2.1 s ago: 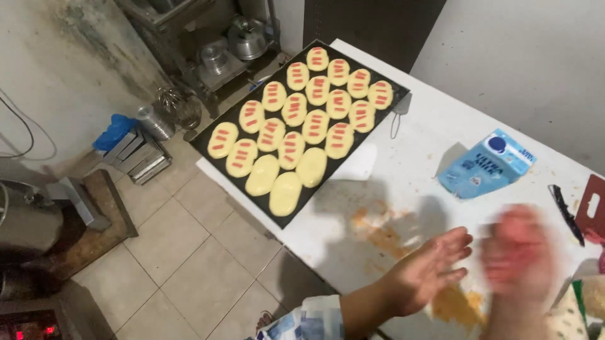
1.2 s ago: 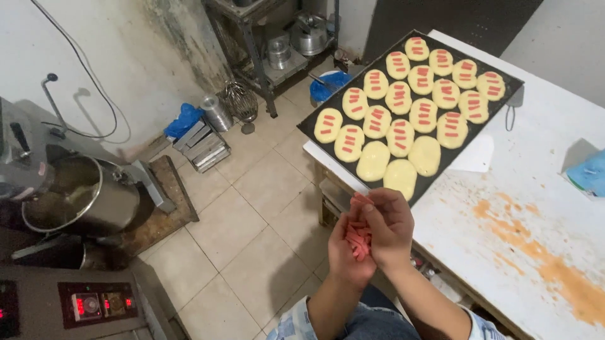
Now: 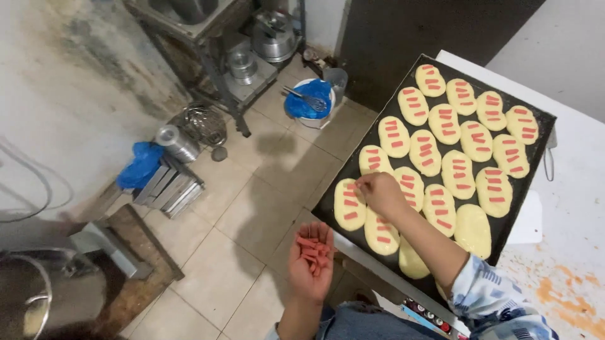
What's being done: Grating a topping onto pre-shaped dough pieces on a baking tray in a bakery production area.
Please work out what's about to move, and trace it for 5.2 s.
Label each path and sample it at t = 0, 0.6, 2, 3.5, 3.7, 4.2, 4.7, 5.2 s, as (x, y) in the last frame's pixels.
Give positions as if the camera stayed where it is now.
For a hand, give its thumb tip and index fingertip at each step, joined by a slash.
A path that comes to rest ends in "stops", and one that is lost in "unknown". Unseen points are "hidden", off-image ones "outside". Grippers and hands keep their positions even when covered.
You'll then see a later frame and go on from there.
handful of red sausage strips: (313, 254) (303, 229) (381, 252) (386, 252) (391, 257) (376, 248) (386, 253) (394, 258)
left hand: (297, 236)/(307, 226) (291, 208)/(303, 200) (372, 223)/(385, 212) (377, 223)/(393, 214) (384, 223)/(399, 215) (365, 219)/(381, 208) (380, 221)/(396, 212) (387, 225)/(403, 219)
right hand: (361, 186)/(357, 188) (351, 195)/(346, 187) (396, 256)/(395, 243) (402, 239)/(399, 231) (402, 246)/(400, 239) (421, 252)/(424, 253) (403, 256)/(405, 246) (415, 258)/(412, 247)

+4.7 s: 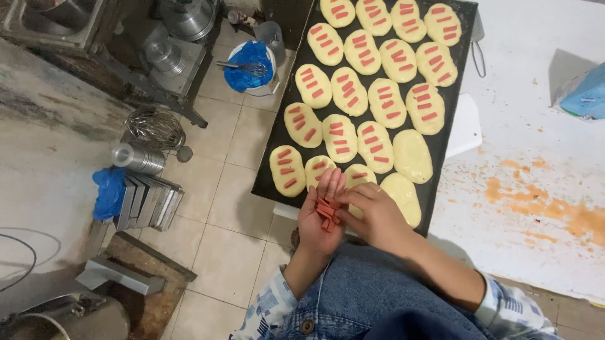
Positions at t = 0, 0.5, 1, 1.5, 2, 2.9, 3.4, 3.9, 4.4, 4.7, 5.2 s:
handful of red sausage strips: (327, 213) (336, 215) (336, 217) (325, 215) (338, 217) (341, 218) (352, 219) (365, 227) (370, 230) stops
left hand: (312, 185)/(328, 170) (320, 186)/(339, 173) (321, 189)/(338, 175) (308, 189)/(324, 173) (324, 188)/(341, 173) (326, 192)/(342, 177) (336, 192)/(354, 175) (349, 203)/(366, 186) (351, 208)/(368, 191) (360, 206)/(378, 187) (358, 205)/(376, 188)
right hand: (336, 214)/(333, 204) (348, 212)/(343, 202) (347, 216)/(341, 210) (366, 213)/(363, 209) (346, 220)/(344, 209) (404, 193)/(399, 190) (361, 237)/(361, 223) (414, 213)/(409, 206) (407, 204)/(403, 200) (390, 228)/(386, 218) (419, 207)/(415, 203)

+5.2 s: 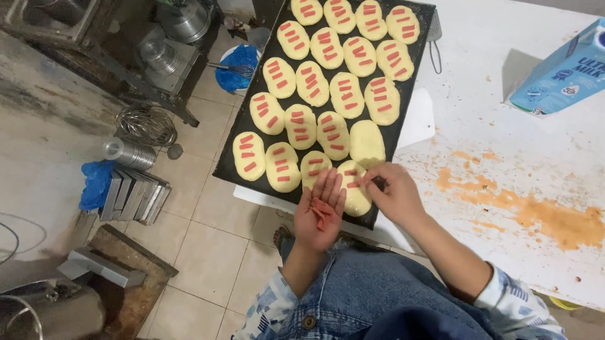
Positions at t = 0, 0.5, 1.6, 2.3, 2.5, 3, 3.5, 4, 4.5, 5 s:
right hand: (362, 188)/(358, 185) (362, 197)/(360, 196) (357, 195)/(363, 197) (325, 213)/(328, 216) (349, 165)/(340, 157) (368, 127)/(360, 130) (318, 204)/(317, 196) (370, 136)/(365, 133) (366, 154)/(358, 150) (333, 210)/(330, 204)

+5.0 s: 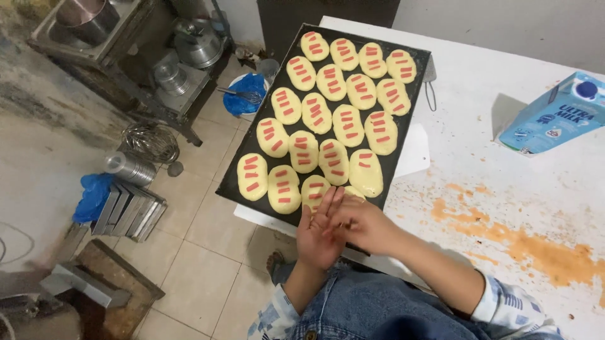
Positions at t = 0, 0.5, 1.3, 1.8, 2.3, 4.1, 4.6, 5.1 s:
left hand: (306, 204)/(332, 187) (299, 205)/(324, 188) (306, 201)/(332, 184) (268, 196)/(287, 179) (154, 199)/(165, 188) unknown
right hand: (332, 232)/(330, 225) (371, 173)/(370, 169) (329, 238)/(326, 232) (370, 180)/(366, 174) (251, 171)/(243, 169) (253, 78)/(262, 69) outside outside/(372, 3)

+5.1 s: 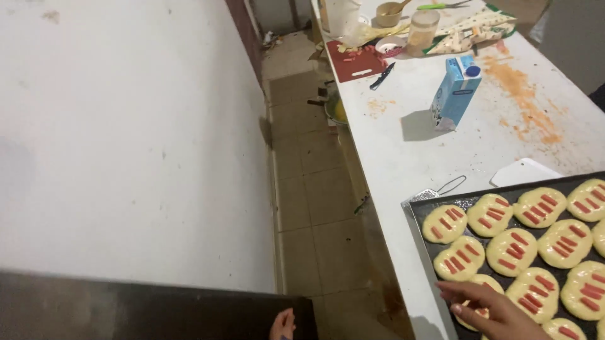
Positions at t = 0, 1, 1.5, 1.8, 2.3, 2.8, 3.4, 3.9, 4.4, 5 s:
pale yellow chunk of cheese: hidden hidden (344, 41) (342, 37) (337, 46) (361, 71) (357, 82) (360, 86) (362, 92) (386, 175)
left hand: (290, 301)/(290, 302) (306, 107)/(305, 104) (344, 35)/(343, 35) (337, 32)/(340, 31) (328, 49)/(331, 47) (336, 54)/(338, 47) (341, 54)/(345, 51) (341, 42)/(344, 34) (338, 43)/(340, 38) (374, 94)/(385, 87)
right hand: (455, 306)/(439, 285) (367, 147)/(368, 144) (340, 62)/(343, 65) (342, 46)/(349, 43) (336, 52)/(343, 44) (359, 69)/(367, 71) (355, 82)/(362, 82) (355, 89)/(364, 88) (359, 92)/(369, 92) (385, 173)/(392, 179)

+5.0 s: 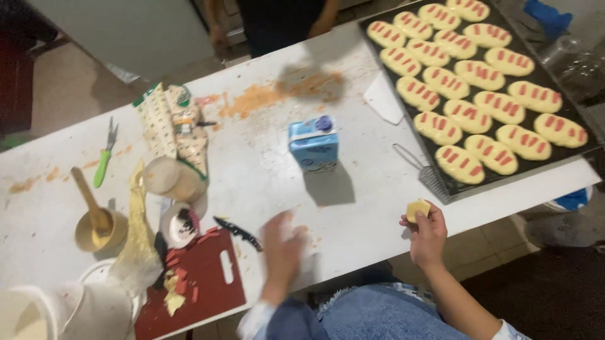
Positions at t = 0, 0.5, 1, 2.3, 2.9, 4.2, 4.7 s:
small metal hand grater: (430, 178) (425, 182) (437, 196) (447, 209) (442, 210) (396, 148) hidden
pale yellow chunk of cheese: (418, 211) (514, 216) (506, 212) (470, 172) (499, 179) (437, 209) hidden
left hand: (297, 231)/(284, 217) (399, 162)/(398, 153) (395, 203)/(387, 193) (411, 250)/(407, 238) (397, 259)/(404, 246) (323, 276)/(321, 270) unknown
right hand: (419, 211)/(420, 203) (516, 218)/(516, 207) (509, 215)/(505, 203) (475, 172)/(467, 167) (508, 179)/(495, 169) (441, 210)/(434, 200) unknown

